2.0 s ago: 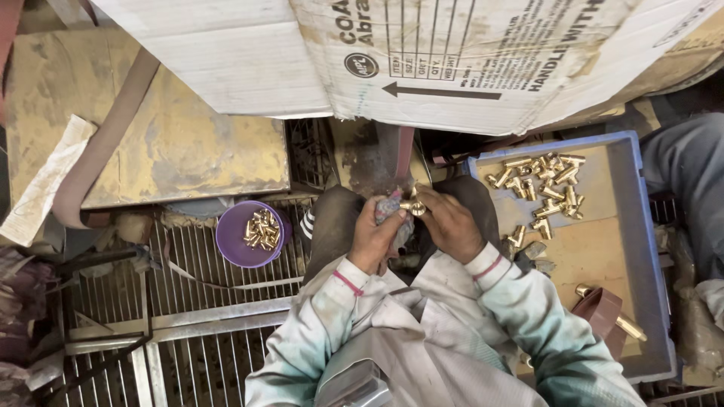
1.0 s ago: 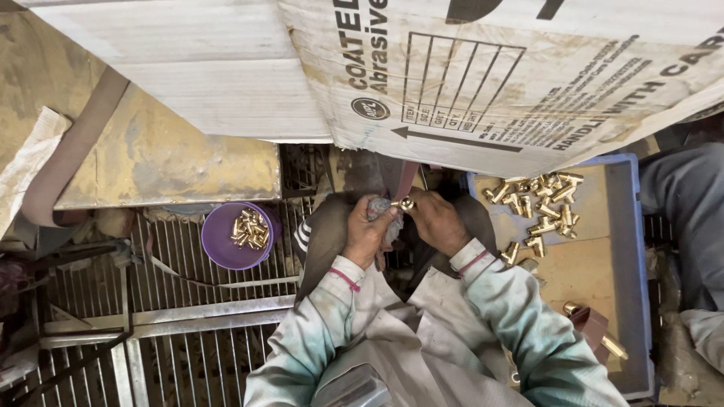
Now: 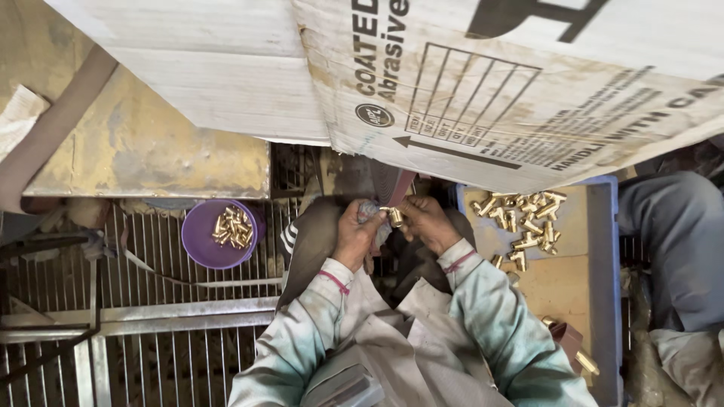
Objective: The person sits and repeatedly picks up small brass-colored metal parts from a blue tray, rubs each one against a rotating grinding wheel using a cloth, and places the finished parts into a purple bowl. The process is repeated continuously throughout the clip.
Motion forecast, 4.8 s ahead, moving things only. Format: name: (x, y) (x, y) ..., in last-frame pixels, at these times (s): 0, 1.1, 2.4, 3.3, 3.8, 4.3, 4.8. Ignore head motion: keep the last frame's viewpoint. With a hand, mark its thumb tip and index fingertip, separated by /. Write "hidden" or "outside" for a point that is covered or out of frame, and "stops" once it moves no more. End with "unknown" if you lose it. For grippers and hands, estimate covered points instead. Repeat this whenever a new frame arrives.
crumpled blue-grey cloth: (370, 214) (371, 250) (363, 216) (367, 223) (347, 278) (253, 282) (301, 287)
brass tee fitting: (393, 215) (400, 254) (384, 209) (387, 215) (376, 280) (249, 255) hidden
left hand: (380, 215)/(376, 209) (387, 256)/(383, 241) (377, 214)/(370, 206) (378, 226)/(370, 220) (354, 290)/(351, 251) (246, 270)/(254, 265) (321, 292)/(299, 268)
right hand: (397, 201)/(393, 213) (419, 265)/(414, 243) (388, 213)/(392, 195) (394, 201)/(383, 215) (384, 296)/(395, 288) (359, 305)/(356, 290) (476, 273)/(479, 262)

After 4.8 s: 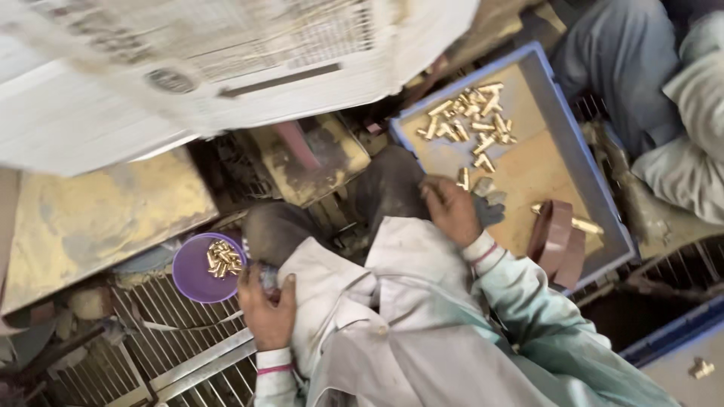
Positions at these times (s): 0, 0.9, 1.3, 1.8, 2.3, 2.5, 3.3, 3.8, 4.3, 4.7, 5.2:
crumpled blue-grey cloth: (267, 279) (259, 256) (337, 242) (321, 225) (314, 190) (313, 185) (303, 188) (300, 188) (320, 207) (323, 227) (313, 195)
brass tee fitting: (430, 129) (452, 144) (408, 199) (348, 212) (336, 177) (335, 171) (329, 179) (332, 179) (353, 193) (360, 218) (341, 190)
left hand: (289, 276)/(258, 263) (268, 250)/(254, 246) (349, 245)/(342, 231) (337, 227)/(323, 215) (322, 187)/(317, 179) (322, 178)/(317, 173) (314, 181)/(307, 177) (311, 180)/(305, 176) (338, 215)/(315, 196) (343, 228)/(332, 214) (322, 195)/(313, 185)
right hand: (426, 193)/(426, 182) (465, 134)/(456, 127) (409, 210)/(402, 191) (347, 221)/(336, 201) (344, 175)/(327, 165) (341, 169)/(325, 158) (323, 177)/(319, 167) (326, 162)/(328, 175) (350, 204)/(338, 183) (365, 204)/(359, 219) (346, 189)/(327, 177)

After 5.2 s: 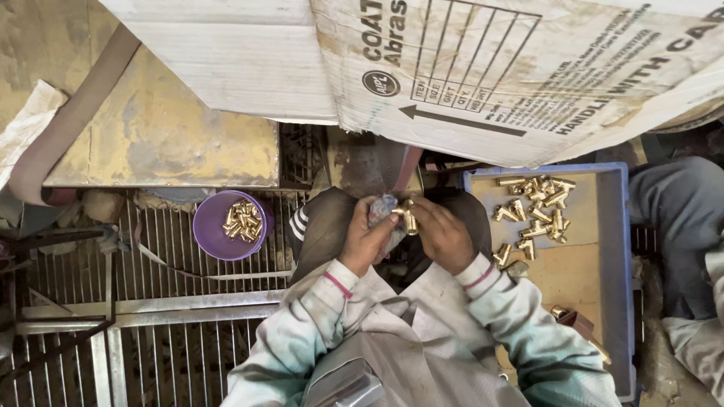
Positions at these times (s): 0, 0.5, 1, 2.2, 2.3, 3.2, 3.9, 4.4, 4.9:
crumpled blue-grey cloth: (384, 211) (374, 204) (372, 204) (373, 218) (370, 232) (354, 262) (401, 257) (394, 255) (388, 250)
brass tee fitting: (407, 217) (397, 200) (392, 199) (414, 228) (412, 243) hidden hidden hidden hidden
brass tee fitting: (505, 213) (505, 213) (505, 213) (505, 213) (505, 213) (505, 213) (516, 224) (527, 234) (414, 248)
left hand: (394, 215)/(386, 202) (386, 203)/(381, 195) (385, 202)/(379, 194) (382, 222)/(375, 200) (374, 235)/(374, 210) (359, 266)/(362, 260) (409, 268)/(408, 261) (402, 263)/(400, 255) (403, 256)/(398, 243)
right hand: (419, 221)/(411, 204) (410, 204)/(403, 187) (397, 200)/(398, 189) (423, 240)/(436, 227) (419, 260)/(435, 250) (469, 240)/(470, 232) (505, 217)/(505, 205) (540, 232)/(531, 219) (414, 259)/(416, 231)

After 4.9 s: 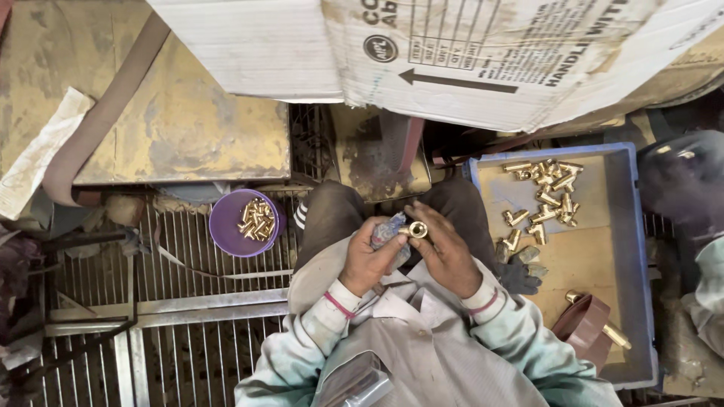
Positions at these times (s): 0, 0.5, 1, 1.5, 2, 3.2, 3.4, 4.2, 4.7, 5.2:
crumpled blue-grey cloth: (389, 233) (388, 201) (384, 185) (380, 185) (377, 186) (400, 221) (391, 223) (382, 189) (376, 188) (376, 186)
brass tee fitting: (414, 230) (409, 198) (403, 178) (399, 179) (398, 185) (428, 216) (418, 229) (404, 185) (397, 180) (394, 183)
left hand: (403, 238)/(399, 226) (398, 205)/(391, 193) (397, 185)/(393, 176) (393, 185)/(386, 178) (391, 184)/(385, 178) (414, 234)/(402, 208) (407, 231)/(400, 216) (395, 186)/(390, 178) (390, 187)/(384, 178) (389, 183)/(384, 177)
right hand: (413, 239)/(414, 211) (418, 201)/(417, 185) (413, 182)/(409, 167) (402, 184)/(407, 173) (398, 181)/(395, 171) (431, 231)/(428, 210) (431, 219)/(416, 233) (417, 188)/(408, 171) (399, 184)/(401, 172) (401, 174)/(400, 164)

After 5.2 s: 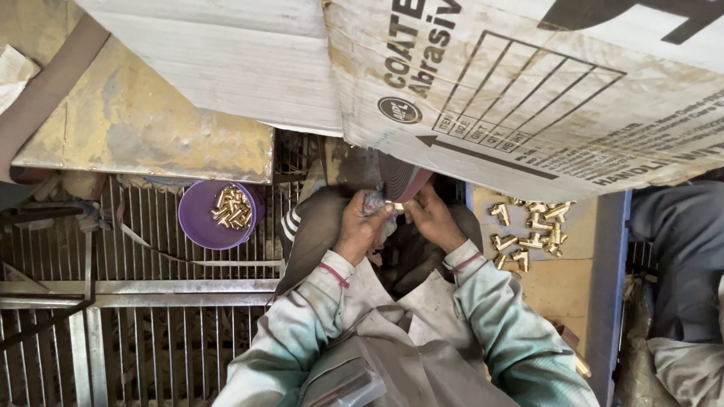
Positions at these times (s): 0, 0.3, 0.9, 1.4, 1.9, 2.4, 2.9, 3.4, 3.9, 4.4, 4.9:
crumpled blue-grey cloth: (376, 207) (377, 207) (366, 268) (256, 261) (404, 292) (411, 263) (416, 269) (382, 256) (384, 218) (381, 212) (376, 212)
brass tee fitting: (395, 207) (399, 205) (394, 273) hidden hidden hidden hidden hidden hidden hidden hidden
brass tee fitting: (500, 213) (500, 213) (500, 213) (500, 213) (500, 213) (507, 210) (455, 264) (409, 259) (406, 215) (404, 211) (397, 215)
left hand: (390, 207)/(385, 198) (392, 207)/(386, 199) (375, 281)/(373, 241) (259, 248)/(259, 245) (414, 303)/(413, 285) (418, 271)/(416, 264) (424, 279)/(422, 258) (395, 269)/(387, 246) (396, 220)/(393, 207) (396, 214)/(390, 203) (391, 212)/(385, 203)
right hand: (403, 198)/(402, 185) (408, 190)/(400, 200) (402, 288)/(414, 281) (409, 281)/(407, 268) (503, 230)/(512, 224) (501, 210)/(510, 202) (461, 277)/(459, 249) (414, 269)/(416, 250) (417, 221)/(417, 207) (410, 215)/(413, 202) (400, 216)/(398, 206)

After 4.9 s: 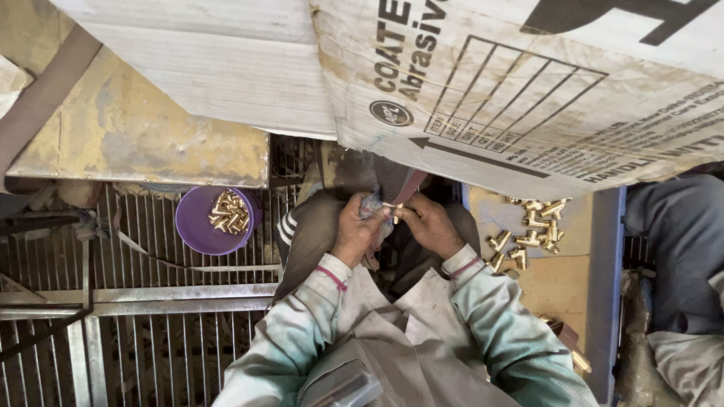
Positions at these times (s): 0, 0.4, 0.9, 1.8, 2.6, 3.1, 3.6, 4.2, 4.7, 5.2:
crumpled blue-grey cloth: (372, 209) (371, 204) (379, 231) (387, 242) (377, 211) (371, 209) (372, 206) (369, 240) (291, 268) (315, 248)
brass tee fitting: (394, 211) (393, 209) (404, 238) (415, 253) (403, 210) (391, 207) (393, 207) (413, 255) (266, 238) hidden
left hand: (387, 209)/(381, 199) (385, 205)/(381, 195) (394, 235)/(381, 216) (403, 250)/(397, 236) (390, 210)/(385, 200) (386, 208)/(380, 200) (384, 206)/(379, 199) (381, 249)/(376, 221) (286, 257)/(290, 256) (327, 251)/(303, 226)
right hand: (397, 212)/(395, 202) (400, 199)/(394, 202) (411, 238)/(405, 222) (426, 262)/(424, 241) (412, 214)/(408, 201) (397, 208)/(399, 195) (402, 196)/(396, 192) (423, 264)/(435, 250) (399, 282)/(396, 264) (492, 275)/(493, 266)

